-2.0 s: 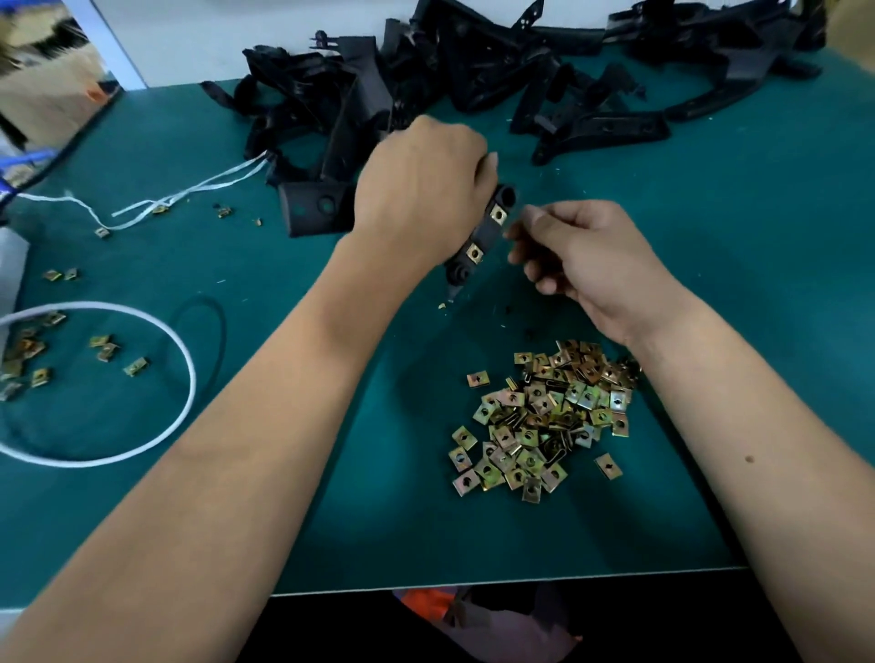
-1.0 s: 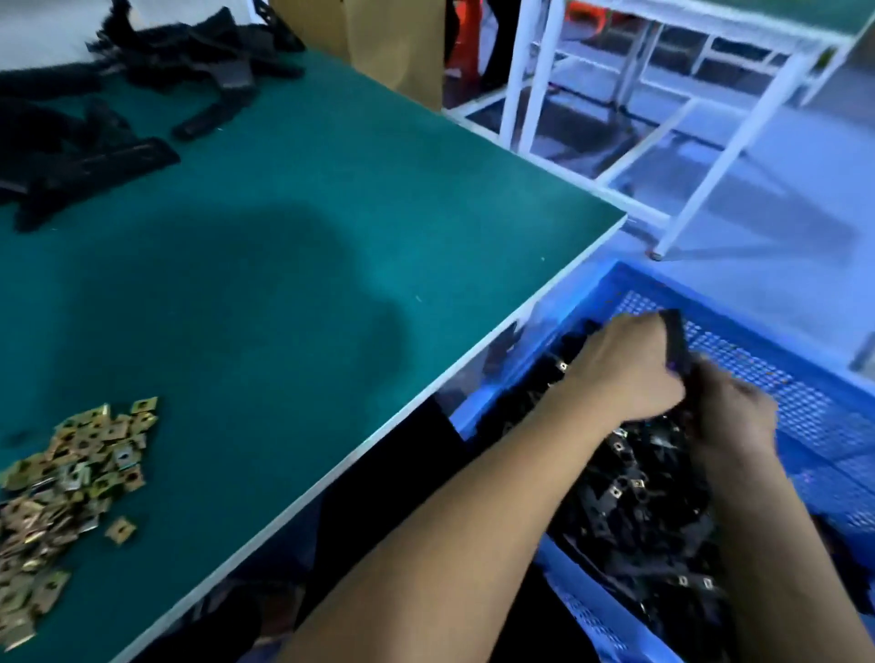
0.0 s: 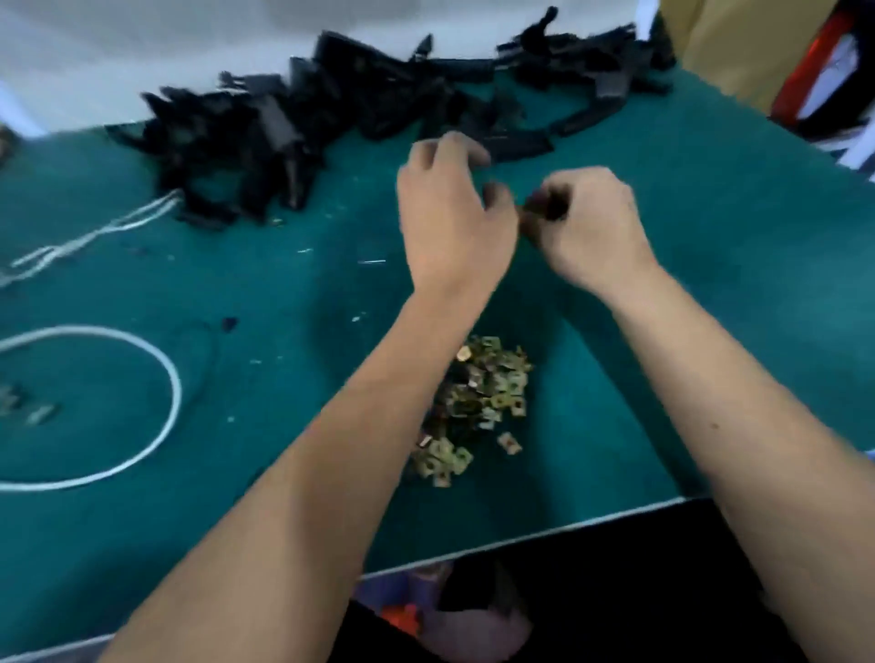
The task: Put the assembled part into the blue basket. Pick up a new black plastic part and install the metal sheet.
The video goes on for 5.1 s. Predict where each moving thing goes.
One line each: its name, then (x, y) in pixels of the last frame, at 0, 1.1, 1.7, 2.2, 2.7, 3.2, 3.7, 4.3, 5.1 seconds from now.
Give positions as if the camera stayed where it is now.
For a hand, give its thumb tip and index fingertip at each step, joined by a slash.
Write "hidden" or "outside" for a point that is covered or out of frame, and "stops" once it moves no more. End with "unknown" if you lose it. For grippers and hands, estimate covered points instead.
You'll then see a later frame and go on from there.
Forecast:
black plastic bracket: hidden (342, 158) (369, 179) (287, 248) (319, 258) (342, 264) (353, 264) (359, 261) (337, 260)
brass metal clip: hidden hidden hidden hidden (365, 272) (413, 219) (413, 227) (408, 237) (387, 213)
left hand: (479, 186)/(477, 162) (349, 165)/(347, 163) (385, 157)/(405, 178) (305, 223)/(298, 203) (327, 191)/(335, 206) (362, 207)/(372, 220) (375, 210)/(384, 225) (380, 212)/(383, 222) (354, 200)/(360, 220)
right hand: (519, 216)/(521, 225) (368, 152)/(348, 148) (505, 183)/(450, 143) (383, 332)/(385, 317) (365, 287)/(364, 267) (416, 204)/(413, 223) (411, 210)/(419, 230) (402, 217)/(425, 255) (414, 359)/(427, 352)

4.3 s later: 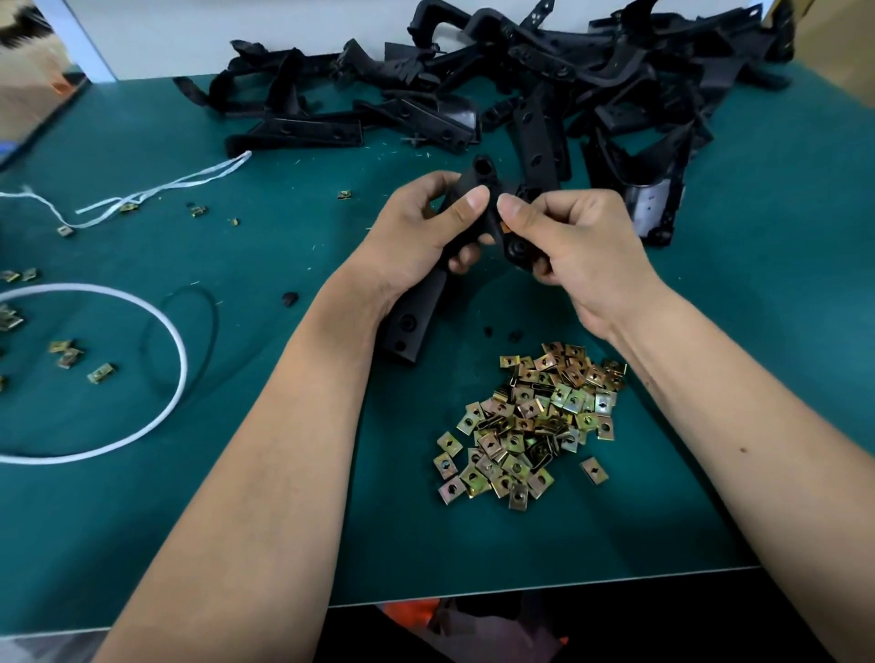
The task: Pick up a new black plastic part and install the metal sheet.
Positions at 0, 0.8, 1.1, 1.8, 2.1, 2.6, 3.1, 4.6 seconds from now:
black plastic bracket: (446, 246) (421, 243) (416, 237) (453, 262) (458, 266) (463, 267) (461, 269) (408, 254)
brass metal clip: (506, 226) (482, 196) (471, 189) (517, 241) (524, 248) (528, 255) (523, 261) (469, 195)
brass metal clip: hidden (512, 365) (509, 289) (534, 205) (531, 199) (519, 209) (512, 217) (144, 331)
left hand: (476, 195)/(475, 206) (448, 178)/(452, 202) (439, 172)/(440, 198) (487, 211)/(497, 224) (496, 217)/(502, 227) (503, 222)/(510, 227) (502, 225)/(507, 228) (437, 184)/(444, 206)
right hand: (503, 203)/(521, 248) (497, 362)/(513, 356) (500, 276)/(511, 285) (537, 192)/(528, 205) (541, 202)/(528, 192) (529, 206)/(525, 193) (521, 211)/(523, 186) (512, 341)/(516, 332)

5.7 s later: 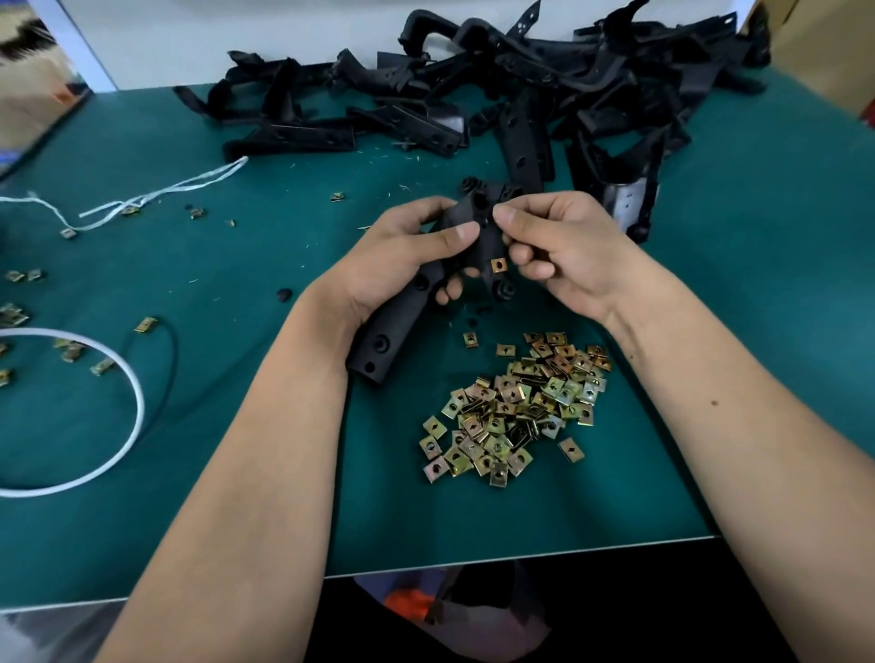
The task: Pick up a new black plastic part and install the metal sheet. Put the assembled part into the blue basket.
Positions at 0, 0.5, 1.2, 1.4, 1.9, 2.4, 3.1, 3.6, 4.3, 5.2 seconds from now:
black plastic bracket: (431, 276) (433, 275) (436, 269) (440, 254) outside outside hidden hidden hidden hidden
black plastic bracket: (618, 189) (618, 189) (618, 189) (618, 189) (618, 189) (618, 189) (618, 189) (580, 201) (358, 172) (379, 187)
brass metal clip: (470, 339) (470, 339) (470, 339) (470, 339) (470, 339) (470, 339) (470, 339) (470, 339) (470, 339) (485, 230)
left hand: (475, 232)/(475, 230) (477, 233)/(478, 232) (476, 234)/(475, 233) (475, 222)/(472, 223) outside outside outside (528, 180)/(538, 169) (404, 180)/(399, 167) (417, 177)/(432, 182)
right hand: (496, 217)/(494, 226) (499, 216)/(501, 232) (502, 196)/(499, 235) (509, 196)/(496, 224) outside outside outside (592, 202)/(598, 156) (468, 270)/(475, 257) (491, 222)/(487, 227)

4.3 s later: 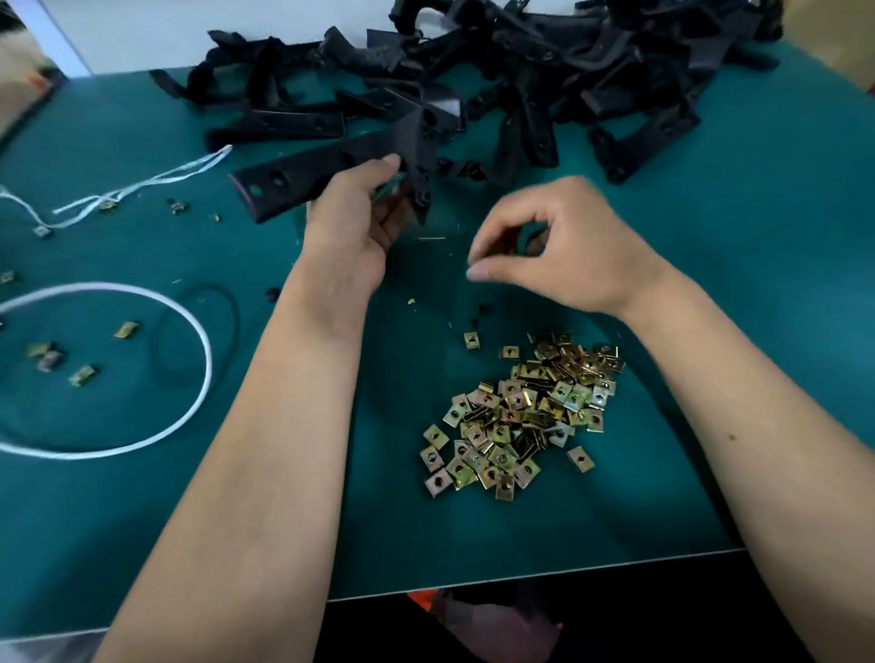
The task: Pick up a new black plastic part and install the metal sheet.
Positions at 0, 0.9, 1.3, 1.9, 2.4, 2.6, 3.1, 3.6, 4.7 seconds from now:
black plastic bracket: (349, 161) (371, 178) (383, 178) (382, 182) (387, 180) (388, 181) (388, 153) (351, 131) (350, 178)
brass metal clip: (472, 339) (485, 223) (475, 211) (469, 204) (465, 209) (463, 208) (459, 200) hidden (415, 200)
brass metal clip: (510, 351) (510, 351) (510, 351) (510, 351) (510, 351) (510, 351) (510, 351) (505, 357) (480, 336)
left hand: (398, 170)/(392, 156) (411, 167)/(427, 172) (429, 140)/(442, 166) (436, 143)/(445, 170) (451, 145)/(438, 181) (451, 144)/(435, 182) (453, 136)/(461, 153) (415, 137)/(414, 146) (402, 143)/(405, 168)
right hand: (468, 268)/(475, 253) (492, 215)/(487, 220) (487, 217)/(471, 196) (478, 217)/(483, 170) (470, 217)/(481, 180) (468, 215)/(483, 186) (471, 213)/(484, 177) (499, 358)/(497, 341) (480, 347)/(480, 332)

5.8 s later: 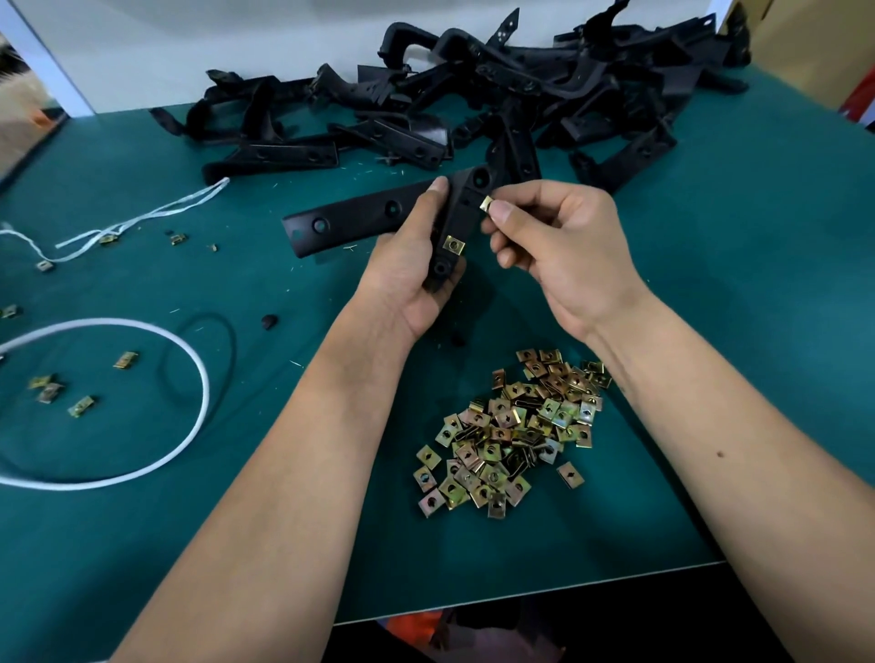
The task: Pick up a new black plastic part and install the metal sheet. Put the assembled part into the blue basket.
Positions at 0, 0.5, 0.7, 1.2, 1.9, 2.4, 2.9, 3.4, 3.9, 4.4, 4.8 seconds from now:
black plastic bracket: (392, 211) (409, 211) (414, 204) (752, 159) outside hidden hidden hidden hidden hidden hidden
black plastic bracket: (499, 161) (499, 161) (499, 161) (499, 161) (499, 161) (499, 161) (469, 193) (419, 144) (412, 223) (443, 222) (449, 215)
brass metal clip: (454, 245) (464, 254) (470, 253) hidden hidden hidden hidden hidden hidden hidden hidden
brass metal clip: hidden hidden hidden hidden hidden hidden hidden hidden (480, 391) (475, 208) (496, 216)
left hand: (446, 183)/(460, 208) (465, 190)/(464, 218) (474, 191)/(469, 216) (778, 170)/(756, 188) outside outside (411, 211)/(416, 215) (428, 206)/(433, 205) (403, 211)/(402, 215) (453, 211)/(445, 205) (466, 233)/(449, 199)
right hand: (494, 213)/(487, 209) (495, 213)/(527, 156) (501, 212)/(526, 162) (804, 185)/(837, 180) outside outside (451, 216)/(459, 163) (495, 202)/(467, 152) (473, 379)/(486, 368) (477, 210)/(476, 213) (500, 216)/(485, 204)

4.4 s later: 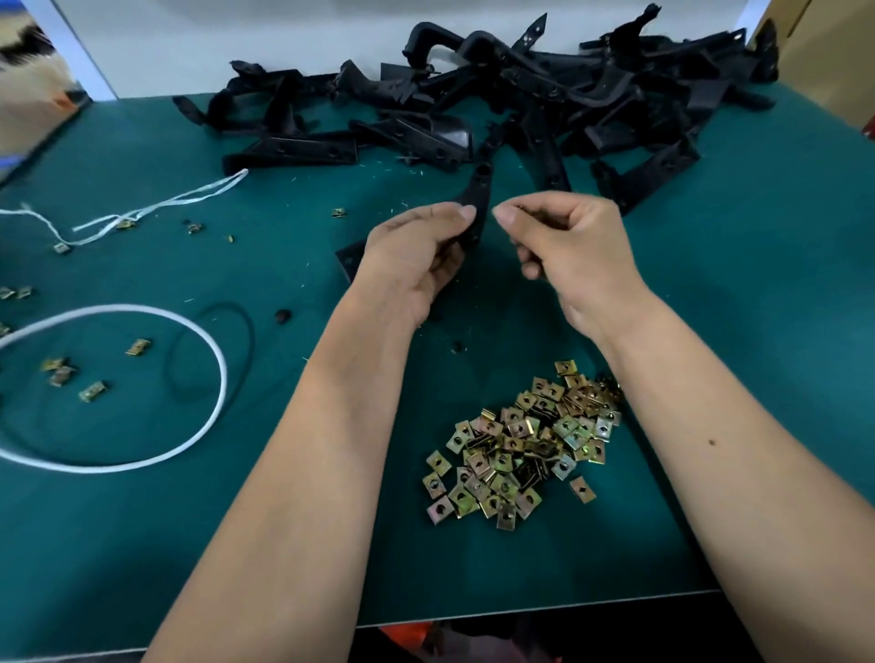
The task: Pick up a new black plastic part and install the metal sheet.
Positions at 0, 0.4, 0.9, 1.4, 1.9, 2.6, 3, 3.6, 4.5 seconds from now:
black plastic bracket: (462, 226) (469, 218) (470, 220) (473, 220) (492, 227) (464, 223) (464, 220) (458, 228) (470, 238)
brass metal clip: (496, 213) (517, 222) (503, 229) (508, 232) (507, 241) (486, 242) (482, 243) (464, 236) (480, 240)
brass metal clip: hidden hidden hidden hidden hidden (526, 307) (533, 230) (525, 220) (519, 233)
left hand: (474, 215)/(466, 208) (486, 238)/(470, 203) (491, 250)/(474, 200) (489, 250)/(475, 200) (507, 267)/(493, 204) (483, 259)/(477, 202) (478, 258)/(477, 192) (479, 249)/(480, 221) (493, 251)/(485, 228)
right hand: (499, 215)/(498, 218) (521, 223)/(507, 210) (507, 229)/(510, 226) (508, 235)/(522, 226) (513, 238)/(531, 221) (518, 309)/(530, 313) (531, 247)/(528, 227) (528, 221)/(529, 228) (518, 243)/(524, 239)

